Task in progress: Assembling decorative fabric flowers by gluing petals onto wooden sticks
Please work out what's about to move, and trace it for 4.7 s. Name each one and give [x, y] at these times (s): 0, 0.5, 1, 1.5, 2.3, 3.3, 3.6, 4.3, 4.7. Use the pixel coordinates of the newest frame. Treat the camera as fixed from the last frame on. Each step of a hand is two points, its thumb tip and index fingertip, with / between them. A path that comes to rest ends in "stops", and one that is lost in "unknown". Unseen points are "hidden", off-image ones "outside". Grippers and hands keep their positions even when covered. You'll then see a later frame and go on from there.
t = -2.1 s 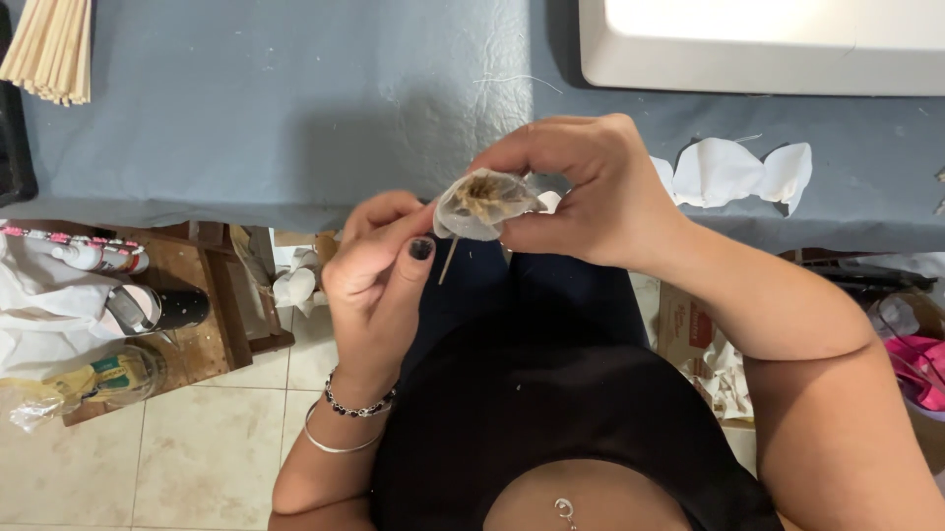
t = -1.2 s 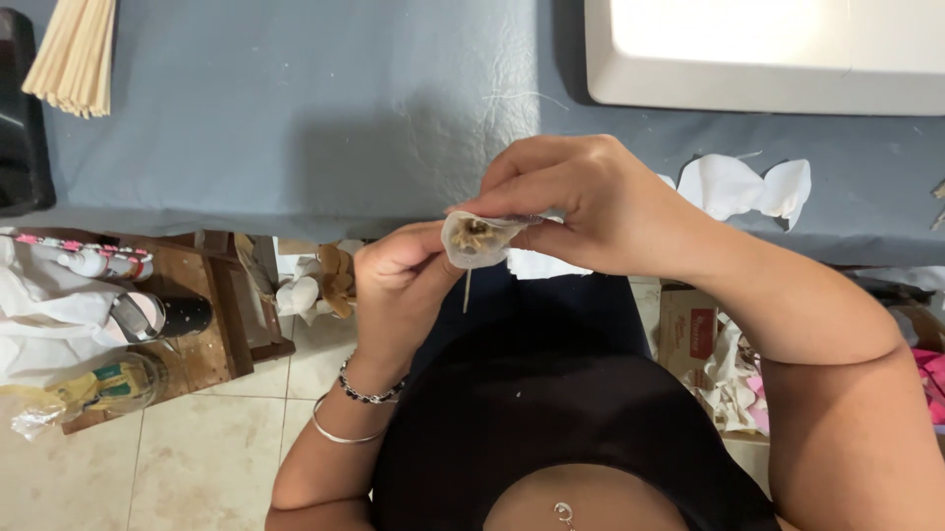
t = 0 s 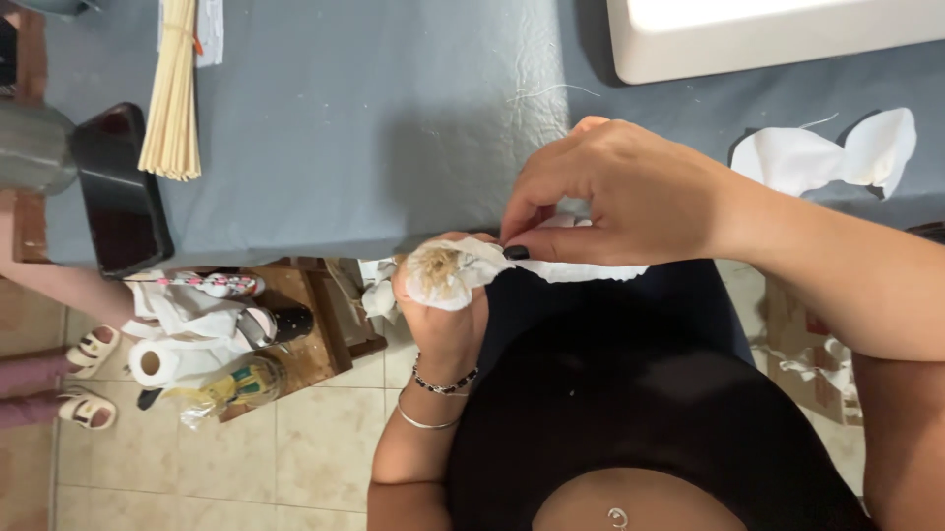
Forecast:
white fabric flower on a wooden stick: [446, 271] [472, 294] [506, 310] [472, 290] [508, 298] [501, 274] [493, 275] [512, 283] [501, 290]
strip of white fabric petals: [579, 270] [605, 270] [607, 287] [577, 235] [583, 244] [581, 261] [592, 279] [563, 293] [528, 256]
left hand: [474, 262]/[465, 244] [493, 274]/[485, 266] [508, 287]/[500, 287] [477, 273]/[481, 272] [498, 281]/[498, 276] [493, 272]/[491, 259] [485, 270]/[486, 262] [500, 270]/[498, 274] [497, 269]/[495, 274]
right hand: [518, 250]/[510, 250] [523, 244]/[493, 236] [506, 259]/[520, 256] [559, 254]/[532, 228] [525, 238]/[501, 238] [530, 216]/[487, 215] [554, 250]/[545, 243] [546, 252]/[531, 247] [549, 260]/[530, 264]

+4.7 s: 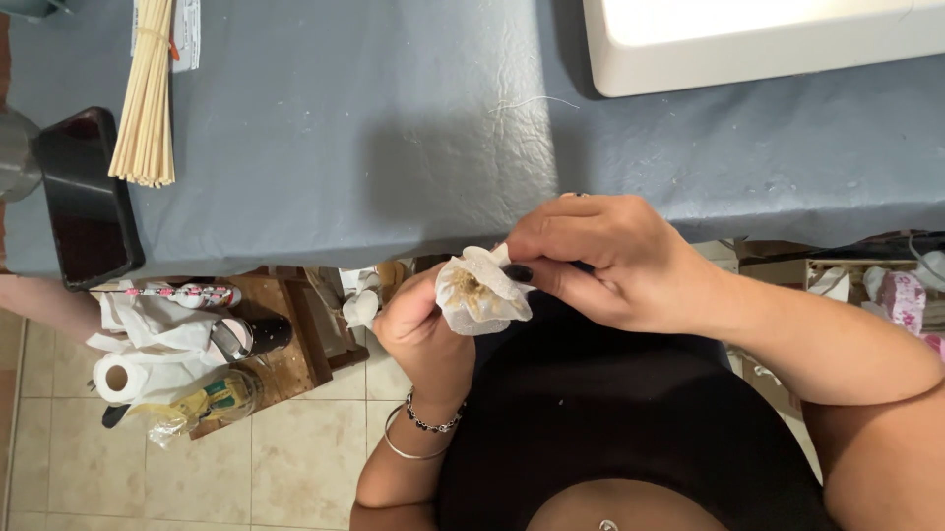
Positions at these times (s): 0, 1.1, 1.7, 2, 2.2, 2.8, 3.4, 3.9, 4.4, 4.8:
white fabric flower on a wooden stick: [480, 291] [488, 273] [505, 282] [490, 281] [485, 280] [497, 270] [501, 273] [487, 262] [511, 275] [522, 290]
strip of white fabric petals: [505, 255] [558, 297] [586, 289] [552, 282] [538, 266] [557, 293] [559, 280] [580, 273] [582, 262] [569, 273]
left hand: [476, 271]/[474, 276] [493, 273]/[482, 306] [498, 271]/[487, 304] [482, 270]/[484, 291] [468, 274]/[469, 305] [484, 272]/[477, 306] [485, 274]/[469, 321] [484, 271]/[483, 274] [507, 275]/[505, 275] [511, 284]/[509, 280]
right hand: [526, 259]/[507, 263] [561, 259]/[556, 267] [525, 234]/[525, 245] [506, 232]/[511, 254] [508, 236]/[494, 244] [537, 228]/[512, 223] [544, 239]/[542, 234] [538, 271]/[536, 261] [538, 253]/[537, 246] [549, 296]/[529, 259]

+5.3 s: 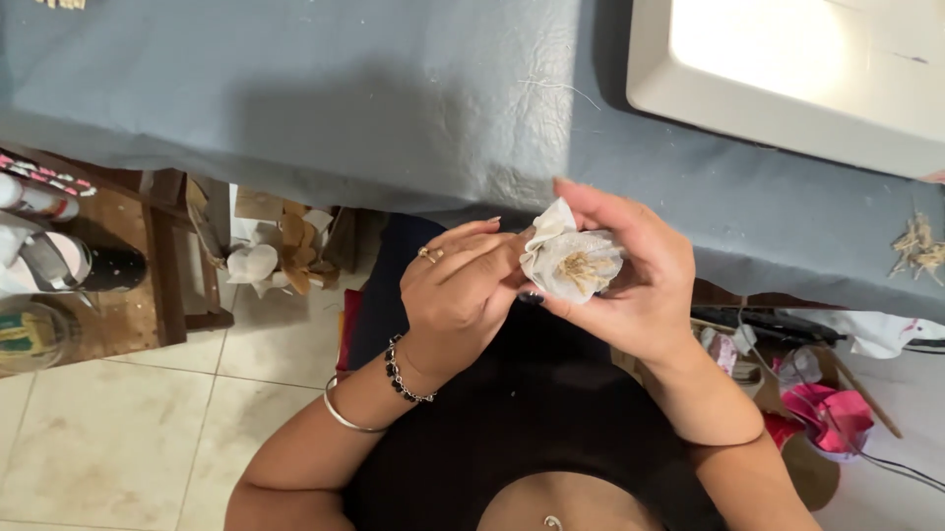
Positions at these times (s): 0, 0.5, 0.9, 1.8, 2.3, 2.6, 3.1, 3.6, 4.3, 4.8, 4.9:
white fabric flower on a wooden stick: [571, 260] [563, 255] [569, 255] [519, 258] [538, 259] [534, 265] [510, 223] [518, 245] [527, 245] [499, 215] [492, 230]
strip of white fabric petals: [573, 265] [557, 279] [545, 290] [600, 237] [605, 280] [588, 233] [587, 260] [585, 296] [603, 290] [588, 274] [593, 272]
left hand: [521, 250]/[533, 242] [523, 260]/[524, 240] [528, 263]/[526, 248] [505, 252]/[502, 268] [509, 246]/[485, 278] [508, 244]/[500, 271] [481, 237]/[471, 248] [487, 252]/[480, 245] [504, 236]/[492, 233] [474, 233]/[460, 234] [479, 234]/[466, 237]
right hand: [535, 280]/[569, 191] [546, 266]/[562, 241] [536, 279]/[546, 237] [592, 234]/[592, 222] [599, 234]/[566, 225] [601, 239]/[556, 232] [580, 247]/[577, 220] [586, 237]/[579, 239] [599, 225]/[572, 221] [581, 229]/[569, 212] [572, 223]/[573, 204]

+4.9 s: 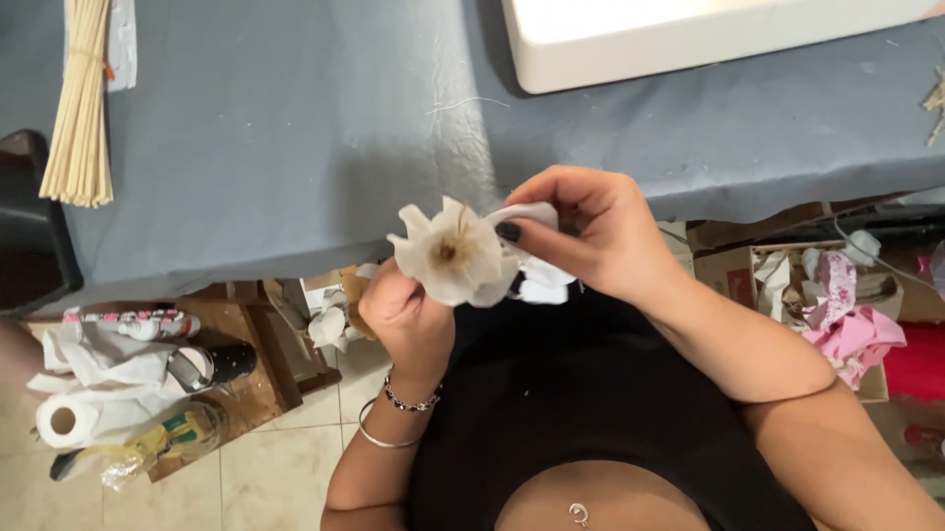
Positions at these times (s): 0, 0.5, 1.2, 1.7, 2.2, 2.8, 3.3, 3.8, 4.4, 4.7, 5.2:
white fabric flower on a wooden stick: [450, 254] [474, 257] [500, 250] [504, 264] [508, 265] [498, 265] [475, 244] [474, 244] [484, 253] [464, 248] [482, 271]
strip of white fabric petals: [539, 267] [533, 298] [551, 263] [527, 286] [502, 310] [541, 301] [548, 254] [584, 269] [569, 280] [564, 249] [549, 293]
left hand: [454, 256]/[445, 262] [472, 264]/[461, 261] [468, 260]/[469, 262] [458, 279]/[474, 269] [489, 294]/[478, 268] [484, 277]/[481, 257] [480, 267]/[472, 249] [475, 261]/[465, 285] [480, 266]/[468, 296] [458, 261]/[459, 288] [463, 275]/[449, 315]
right hand: [503, 228]/[498, 211] [507, 228]/[483, 216] [485, 287]/[486, 217] [475, 313]/[454, 222] [478, 286]/[472, 251] [473, 281]/[457, 260] [564, 275]/[527, 168] [537, 251]/[536, 239] [520, 245]/[509, 206] [523, 252]/[515, 207] [517, 251]/[509, 237]

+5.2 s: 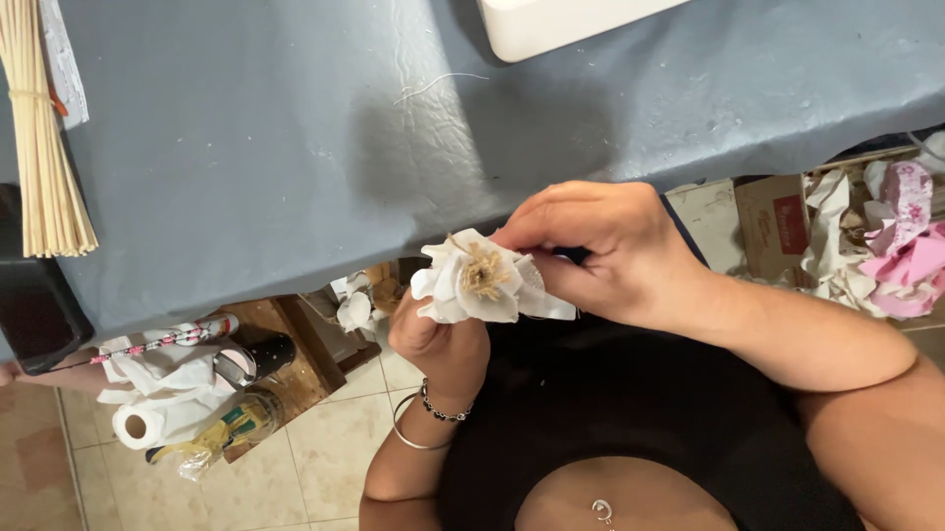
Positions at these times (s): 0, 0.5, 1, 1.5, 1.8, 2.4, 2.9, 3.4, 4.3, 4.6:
white fabric flower on a wooden stick: [475, 277] [468, 272] [467, 255] [492, 279] [491, 282] [486, 265] [474, 239] [476, 211] [505, 234] [497, 242]
strip of white fabric petals: [549, 302] [540, 300] [538, 291] [564, 247] [571, 276] [544, 255] [576, 264] [561, 217] [573, 251] [562, 244]
left hand: [460, 278]/[450, 324] [451, 279]/[450, 321] [467, 269]/[462, 290] [477, 274]/[463, 313] [489, 265]/[471, 280] [480, 261]/[475, 258] [475, 265]/[466, 294] [475, 239]/[465, 264] [490, 248]/[475, 290] [485, 249]/[471, 295]
right hand: [508, 257]/[497, 244] [517, 254]/[491, 251] [536, 262]/[490, 200] [512, 227]/[524, 232] [519, 223]/[507, 243] [533, 225]/[474, 236] [606, 239]/[502, 195] [528, 221]/[550, 218] [540, 233]/[536, 230] [553, 234]/[531, 221]

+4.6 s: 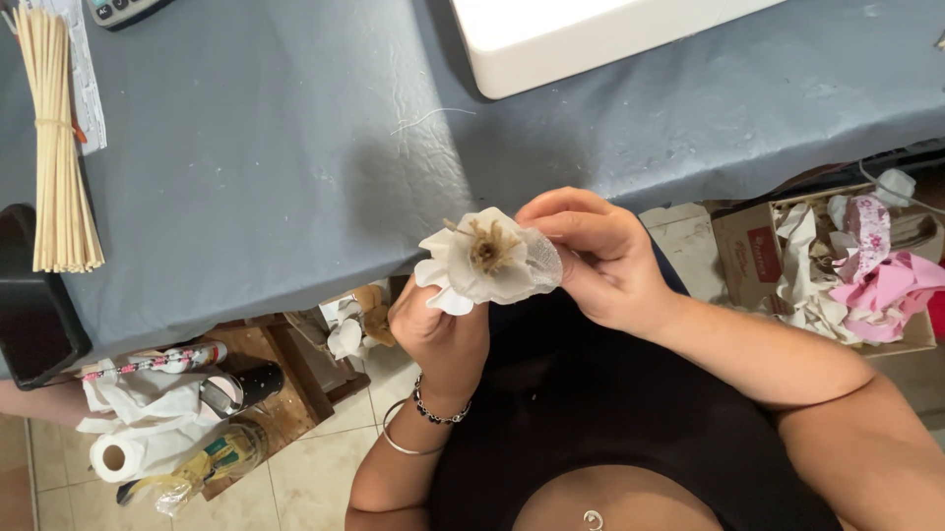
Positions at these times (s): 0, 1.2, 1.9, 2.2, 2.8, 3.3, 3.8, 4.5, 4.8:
white fabric flower on a wooden stick: [487, 260] [501, 266] [483, 276] [467, 253] [467, 231] [464, 226] [499, 264] [546, 331] [537, 313]
strip of white fabric petals: [546, 261] [570, 246] [540, 289] [524, 282] [527, 234] [522, 247] hidden hidden hidden
left hand: [476, 267]/[463, 310] [485, 271]/[477, 292] [473, 281]/[470, 296] [471, 267]/[464, 271] [465, 251]/[459, 263] [471, 250]/[466, 262] [489, 271]/[486, 276] [517, 313]/[524, 296] [510, 316]/[525, 286]
right hand: [538, 252]/[518, 241] [515, 249]/[522, 229] [530, 261]/[518, 258] [529, 275]/[503, 240] [506, 252]/[515, 226] [527, 258]/[514, 226] [521, 277]/[532, 197] [586, 348]/[491, 282] [548, 335]/[500, 284]

